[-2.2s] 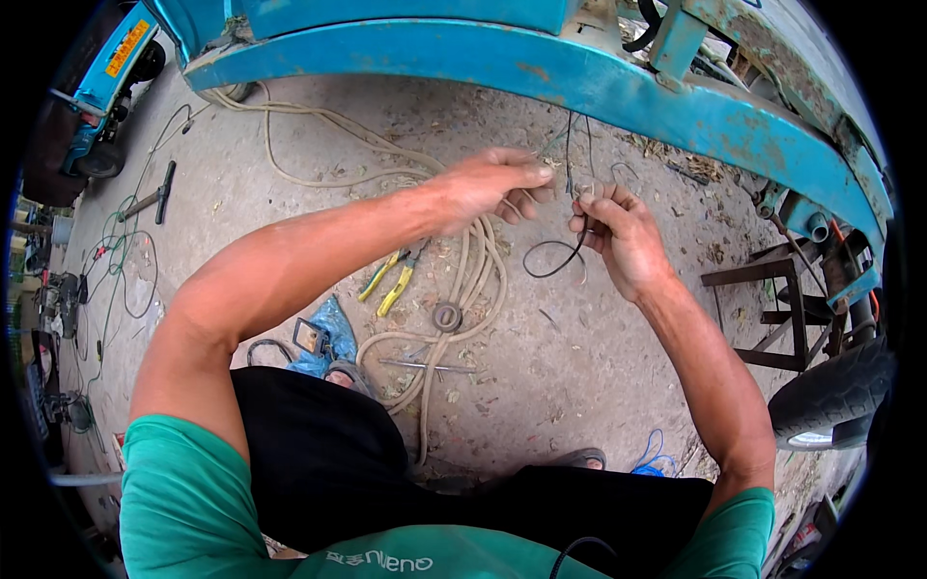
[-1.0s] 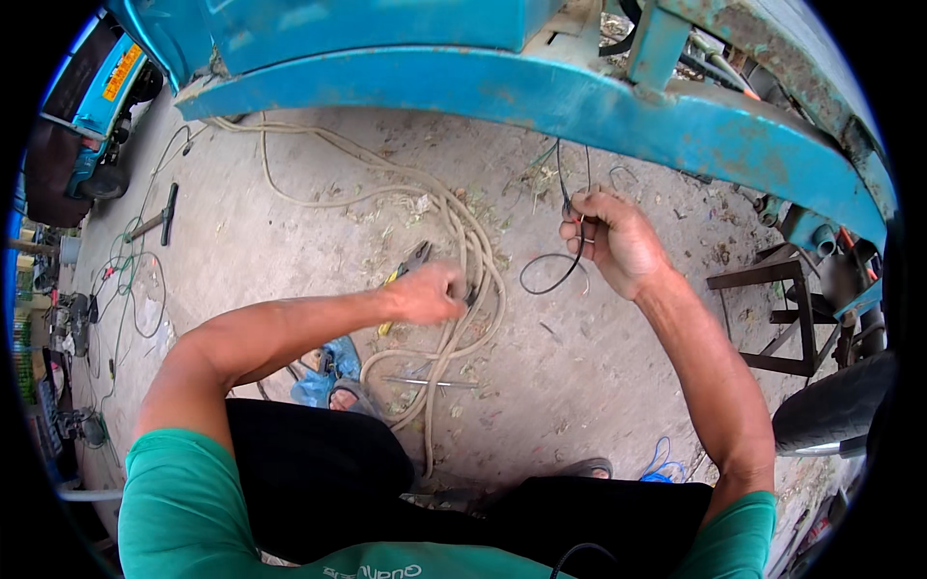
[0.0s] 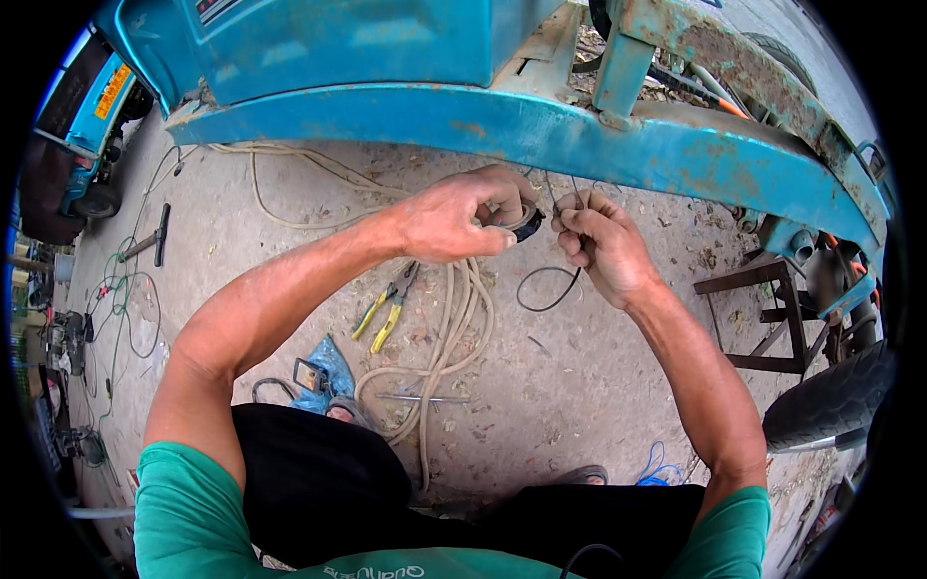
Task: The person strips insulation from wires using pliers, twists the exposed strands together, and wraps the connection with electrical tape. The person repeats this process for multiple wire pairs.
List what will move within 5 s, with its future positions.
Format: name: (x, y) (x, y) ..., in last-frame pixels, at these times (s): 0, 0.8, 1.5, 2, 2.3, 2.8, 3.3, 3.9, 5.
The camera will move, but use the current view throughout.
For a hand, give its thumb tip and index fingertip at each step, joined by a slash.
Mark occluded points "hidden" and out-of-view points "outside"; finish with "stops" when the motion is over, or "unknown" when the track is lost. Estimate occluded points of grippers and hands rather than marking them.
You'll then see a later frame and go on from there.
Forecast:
left hand: (506, 244)/(498, 226) (520, 235)/(516, 223) (509, 246)/(505, 233) (517, 237)/(509, 229) (540, 229)/(514, 232) (518, 244)/(487, 240) (517, 242)/(490, 240) (535, 216)/(521, 216) (527, 232)/(523, 214)
right hand: (567, 213)/(560, 212) (558, 221)/(558, 218) (554, 221)/(552, 222) (552, 219)/(559, 219) (549, 221)/(563, 220) (549, 224)/(559, 221) (554, 213)/(560, 221) (542, 217)/(556, 216) (558, 217)/(552, 218)

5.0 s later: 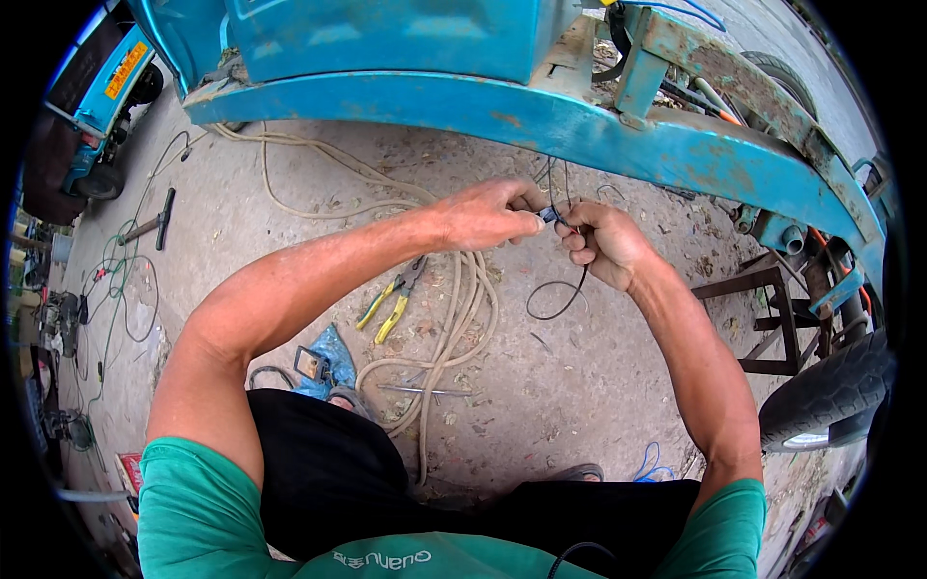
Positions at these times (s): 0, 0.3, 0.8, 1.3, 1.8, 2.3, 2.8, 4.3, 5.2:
black electrical tape roll: (546, 214) (544, 215) (537, 215) (534, 212) (493, 284) (466, 328) (424, 337) stops
looped black wire bundle: (585, 266) (590, 266) (582, 264) (592, 261) (572, 279) (581, 254) (579, 251) (569, 256) (577, 257)
left hand: (541, 226)/(535, 211) (536, 223)/(534, 206) (534, 226)/(533, 209) (533, 228)/(530, 204) (550, 299)/(525, 275) (472, 344)/(460, 324) (442, 327)/(441, 309) (544, 208)/(533, 211) (549, 218)/(549, 203)
right hand: (568, 215)/(562, 216) (566, 212)/(566, 219) (557, 209)/(557, 224) (551, 216)/(553, 227) (542, 207)/(548, 217) (551, 206)/(557, 212) (546, 210)/(555, 212) (568, 223)/(565, 221) (573, 215)/(566, 213)

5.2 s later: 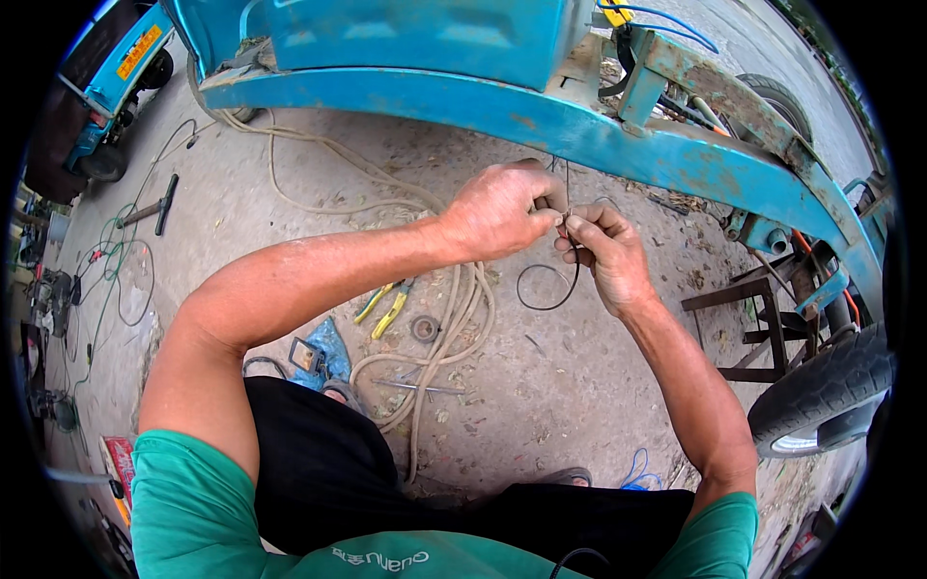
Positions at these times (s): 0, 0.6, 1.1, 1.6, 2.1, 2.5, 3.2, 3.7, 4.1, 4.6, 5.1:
looped black wire bundle: (577, 258) (576, 241) (567, 233) (578, 236) (577, 232) (576, 233) (566, 240) stops
left hand: (553, 218)/(553, 205) (553, 212)/(546, 204) (550, 198)/(538, 198) (555, 190)/(548, 189) (554, 206)/(541, 183) (553, 202)/(541, 181) (555, 184)/(540, 206) (560, 178)/(549, 199) (553, 172)/(543, 196) (554, 182)/(547, 187) (562, 179)/(556, 186)
right hand: (575, 219)/(568, 217) (572, 217)/(581, 211) (567, 203)/(563, 199) (571, 197)/(570, 197) (572, 191)/(574, 193) (568, 199)/(567, 191) (560, 203)/(556, 196) (560, 202)/(554, 199) (560, 202)/(556, 203) stops

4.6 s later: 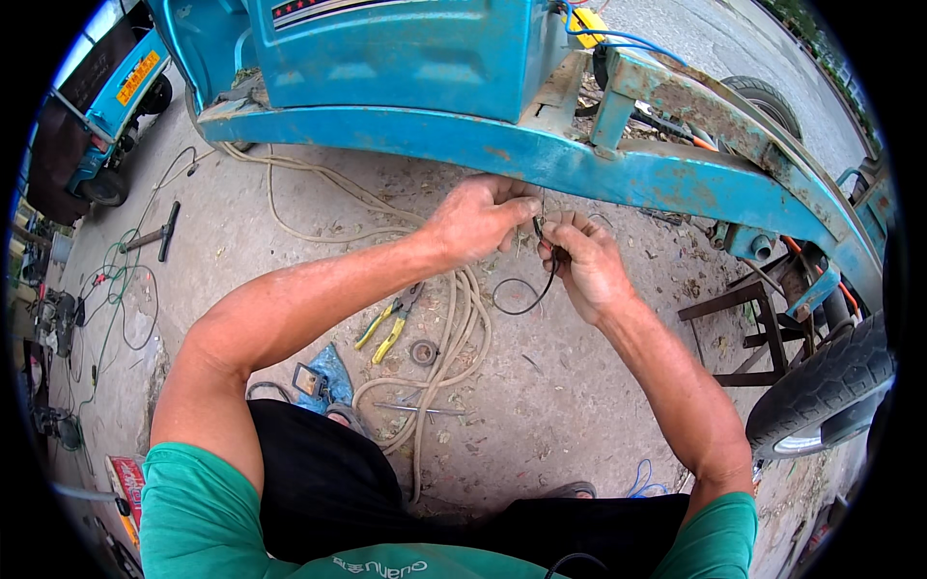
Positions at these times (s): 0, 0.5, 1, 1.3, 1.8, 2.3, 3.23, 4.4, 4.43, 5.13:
left hand: (537, 206)/(531, 211) (545, 202)/(540, 209) (538, 212)/(527, 217) (538, 205)/(546, 212) (539, 216)/(539, 226) (526, 223)/(521, 219) stops

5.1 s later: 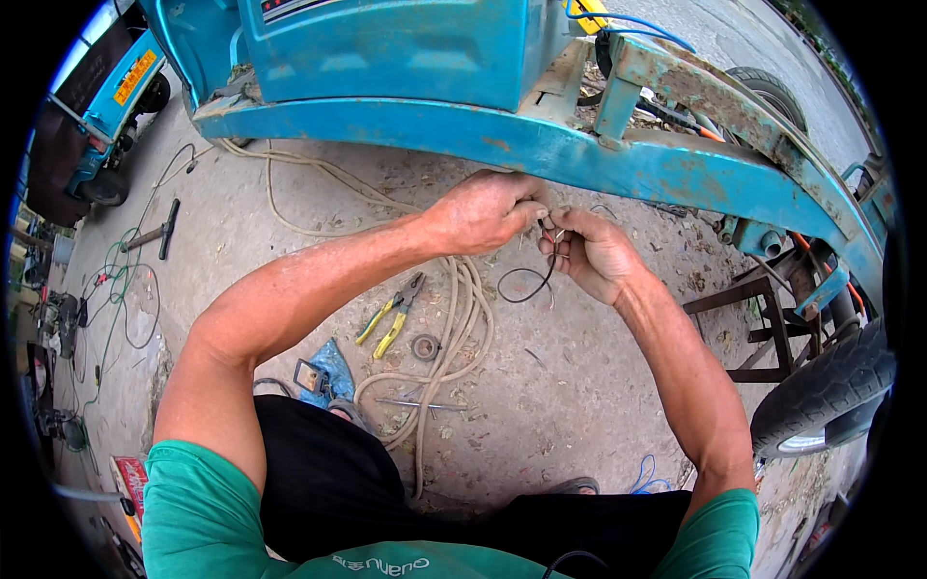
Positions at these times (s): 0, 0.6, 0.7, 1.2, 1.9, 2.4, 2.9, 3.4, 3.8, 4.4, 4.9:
black electrical tape roll: (424, 346) (424, 346) (424, 346) (424, 346) (432, 334) (527, 217) (529, 226) (528, 230) (526, 231) (523, 220) (554, 208)
looped black wire bundle: (553, 258) (550, 251) (549, 249) (544, 254) (531, 261) (528, 257) (521, 257) (522, 258) (524, 258) (532, 260) (533, 259)
left hand: (534, 213)/(533, 209) (529, 209)/(525, 205) (528, 209)/(526, 204) (445, 289)/(451, 277) (428, 348)/(432, 332) (504, 232)/(506, 227) (514, 234)/(499, 235) (515, 237)/(498, 236) (514, 238)/(499, 235) (524, 215)/(510, 227) (548, 225)/(541, 206)
right hand: (556, 212)/(548, 221) (544, 219)/(545, 223) (545, 219)/(546, 223) (548, 217)/(544, 226) (531, 226)/(530, 224) (527, 235)/(535, 228) (542, 229)/(541, 225) (544, 231)/(540, 229) (543, 229)/(537, 228) (543, 234)/(550, 232) (544, 232)/(542, 240)

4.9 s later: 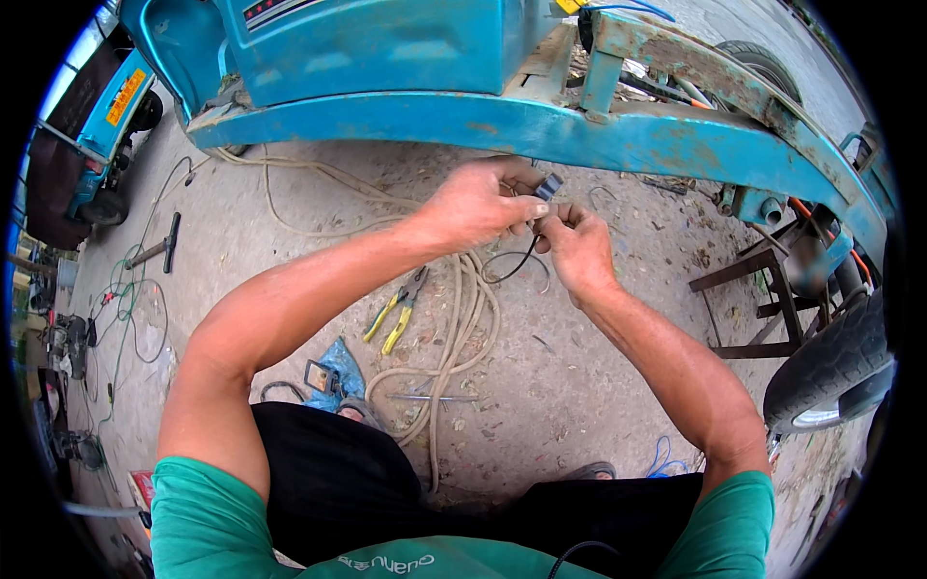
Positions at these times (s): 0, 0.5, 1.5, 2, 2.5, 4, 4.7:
black electrical tape roll: (546, 187) (560, 187) (550, 186) (526, 182) (516, 187) (500, 203) (481, 210)
left hand: (544, 208)/(536, 190) (548, 193)/(536, 179) (537, 202)/(539, 174) (532, 211)/(517, 188) (531, 216)/(507, 195) (509, 219)/(490, 205) (494, 236)/(473, 218)
right hand: (542, 215)/(541, 224) (548, 208)/(547, 217) (562, 196)/(557, 204) (550, 197)/(547, 209) (544, 202)/(549, 200) (525, 204)/(541, 206) (523, 202)/(527, 211)

